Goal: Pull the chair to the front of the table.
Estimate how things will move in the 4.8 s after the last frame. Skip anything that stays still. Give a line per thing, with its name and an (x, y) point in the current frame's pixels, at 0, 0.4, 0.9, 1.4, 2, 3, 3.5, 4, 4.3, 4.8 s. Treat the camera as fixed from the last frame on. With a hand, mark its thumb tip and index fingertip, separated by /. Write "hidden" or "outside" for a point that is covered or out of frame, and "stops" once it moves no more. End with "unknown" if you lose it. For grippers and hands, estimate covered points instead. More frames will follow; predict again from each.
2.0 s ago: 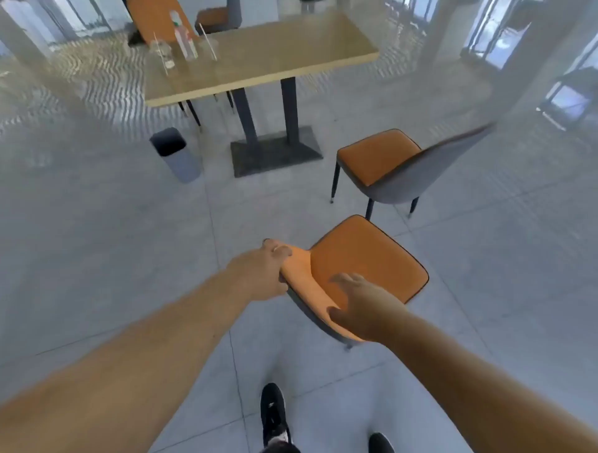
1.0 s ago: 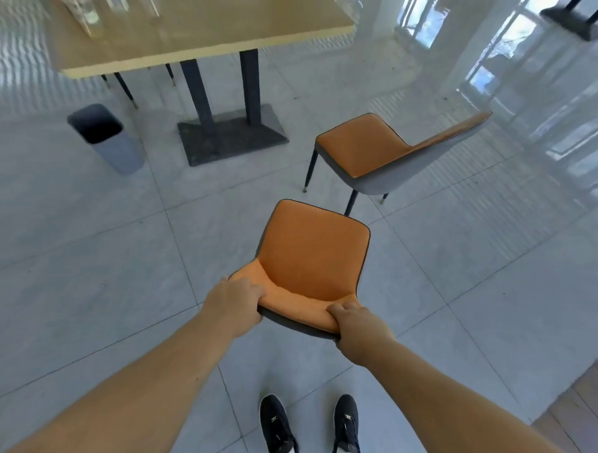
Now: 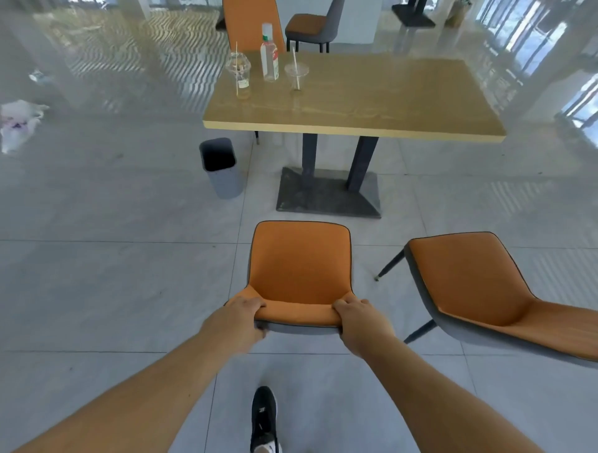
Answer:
orange chair with grey back: (299, 278) (295, 229) (298, 190) (299, 194) (299, 194) (299, 194) (299, 194) (299, 194) (296, 194) (295, 198)
orange chair with grey back: (486, 294) (486, 294) (486, 294) (486, 294) (486, 294) (474, 265) (420, 207) (419, 186) (422, 182) (409, 174)
left hand: (269, 327)/(265, 301) (270, 242)/(264, 228) (277, 186)/(269, 173) (326, 183)/(316, 170) outside/(580, 253) (555, 306)/(538, 287) (440, 215)/(433, 205) (432, 198)/(423, 190) (367, 186)/(361, 177) (330, 197)/(334, 192)
right hand: (344, 320)/(334, 311) (335, 239)/(328, 234) (328, 185)/(327, 180) (353, 175)/(365, 164) outside outside/(584, 289) (481, 222)/(476, 211) (487, 205)/(475, 195) (444, 198)/(437, 194) (410, 195)/(406, 197)

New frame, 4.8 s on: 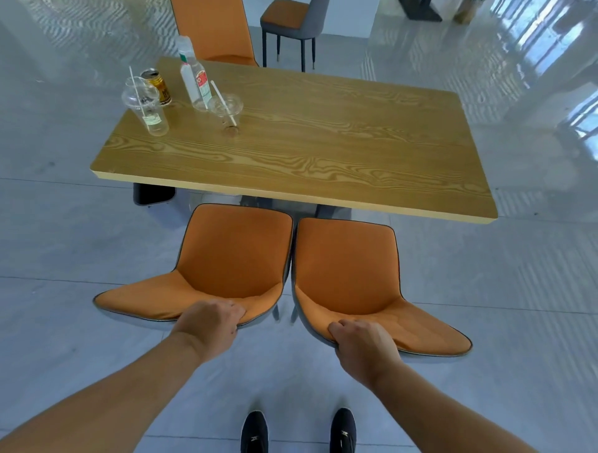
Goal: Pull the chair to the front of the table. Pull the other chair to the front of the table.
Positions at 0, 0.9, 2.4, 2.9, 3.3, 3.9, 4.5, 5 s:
orange chair with grey back: (353, 285) (376, 241) stops

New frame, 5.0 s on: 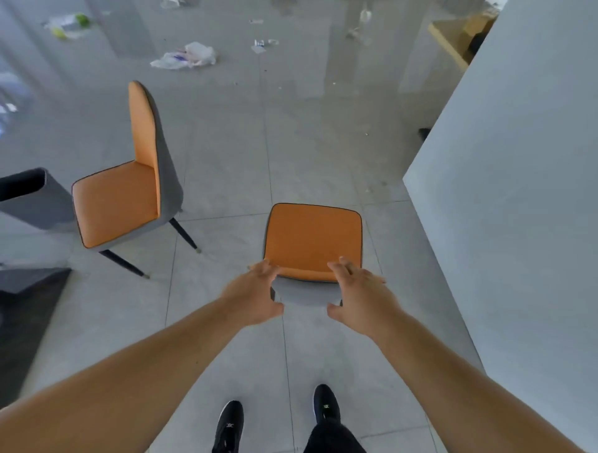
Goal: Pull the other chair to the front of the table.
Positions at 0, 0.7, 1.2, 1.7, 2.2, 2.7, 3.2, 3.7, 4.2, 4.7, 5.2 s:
orange chair with grey back: (313, 248) (282, 262) (154, 317) (12, 408) outside outside outside stops
orange chair with grey back: (131, 187) (131, 187) (131, 187) (131, 187) (131, 187) (131, 187) (131, 187) (131, 187) (129, 184) (99, 214) (42, 251)
left hand: (284, 306)/(281, 267) (243, 296)/(238, 292) (87, 398)/(81, 401) outside outside outside outside (104, 98)/(70, 104) (156, 110)/(136, 114) (105, 154)/(99, 158) (6, 213)/outside
right hand: (326, 302)/(332, 259) (311, 296)/(305, 282) (167, 333)/(153, 324) outside outside outside outside (109, 84)/(100, 83) (153, 93)/(132, 95) (109, 134)/(93, 137) (23, 183)/(7, 184)

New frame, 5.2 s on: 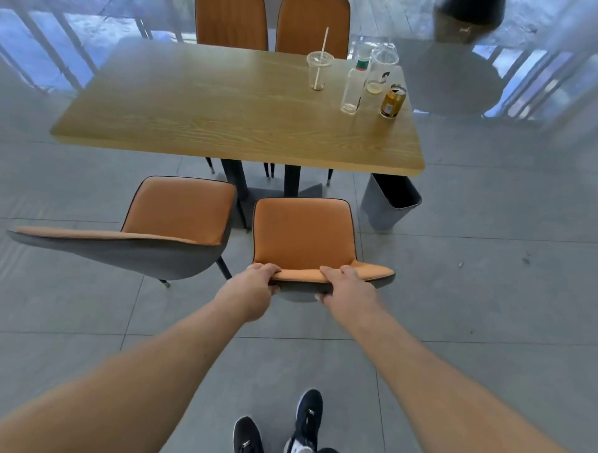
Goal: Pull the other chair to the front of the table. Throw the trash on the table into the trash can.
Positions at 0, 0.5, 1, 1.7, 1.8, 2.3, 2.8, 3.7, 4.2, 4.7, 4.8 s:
orange chair with grey back: (168, 229) (168, 229) (167, 224) (169, 217) (169, 217) (167, 216) (266, 151) stops
orange chair with grey back: (306, 245) (301, 226) (299, 229) (283, 227) (283, 227) (283, 226) (337, 191) stops
left hand: (275, 283)/(281, 269) (270, 252)/(270, 239) (133, 244)/(135, 240) (144, 241)/(137, 240) (149, 247)/(143, 243) (169, 245)/(160, 242) (240, 131)/(228, 120) (592, 26)/(555, 3) outside outside outside
right hand: (317, 291)/(323, 266) (305, 260)/(313, 246) (265, 259)/(271, 248) (239, 264)/(238, 257) (241, 257)/(242, 251) (239, 250)/(238, 247) (275, 137)/(302, 133) outside outside outside outside

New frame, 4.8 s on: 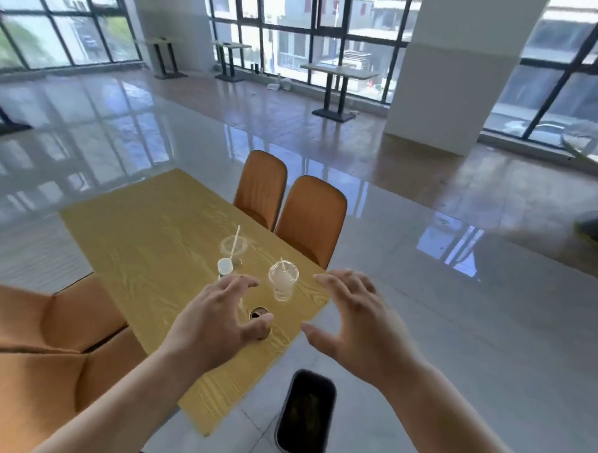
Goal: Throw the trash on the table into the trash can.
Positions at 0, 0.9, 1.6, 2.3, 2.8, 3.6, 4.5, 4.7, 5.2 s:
gold drink can: (260, 319) (260, 319) (273, 333) (329, 402) (309, 416) hidden hidden hidden hidden
clear plastic cup with domed lid: (283, 278) (283, 278) (286, 287) (349, 345) (328, 363) hidden hidden hidden hidden
plastic bottle with white cap: (225, 270) (225, 270) (225, 270) (225, 270) (225, 270) (225, 270) (244, 300) (276, 335) (306, 383)
clear flat-lidded cup with straw: (235, 248) (235, 248) (235, 248) (235, 248) (235, 248) (235, 248) (254, 273) (294, 307) (328, 344)
left hand: (272, 314)/(257, 280) (269, 298)/(240, 286) (288, 327)/(267, 320) (348, 399)/(316, 391) (322, 414)/(296, 408) (276, 302)/(244, 301) (260, 290)/(241, 297) (295, 327)/(269, 329) (324, 377)/(299, 377)
right hand: (301, 322)/(316, 276) (287, 281)/(284, 250) (296, 295)/(282, 271) (366, 361)/(344, 329) (336, 377)/(321, 349) (291, 273)/(283, 256) (260, 281)/(248, 260) (302, 320)/(287, 293) (335, 360)/(320, 328)

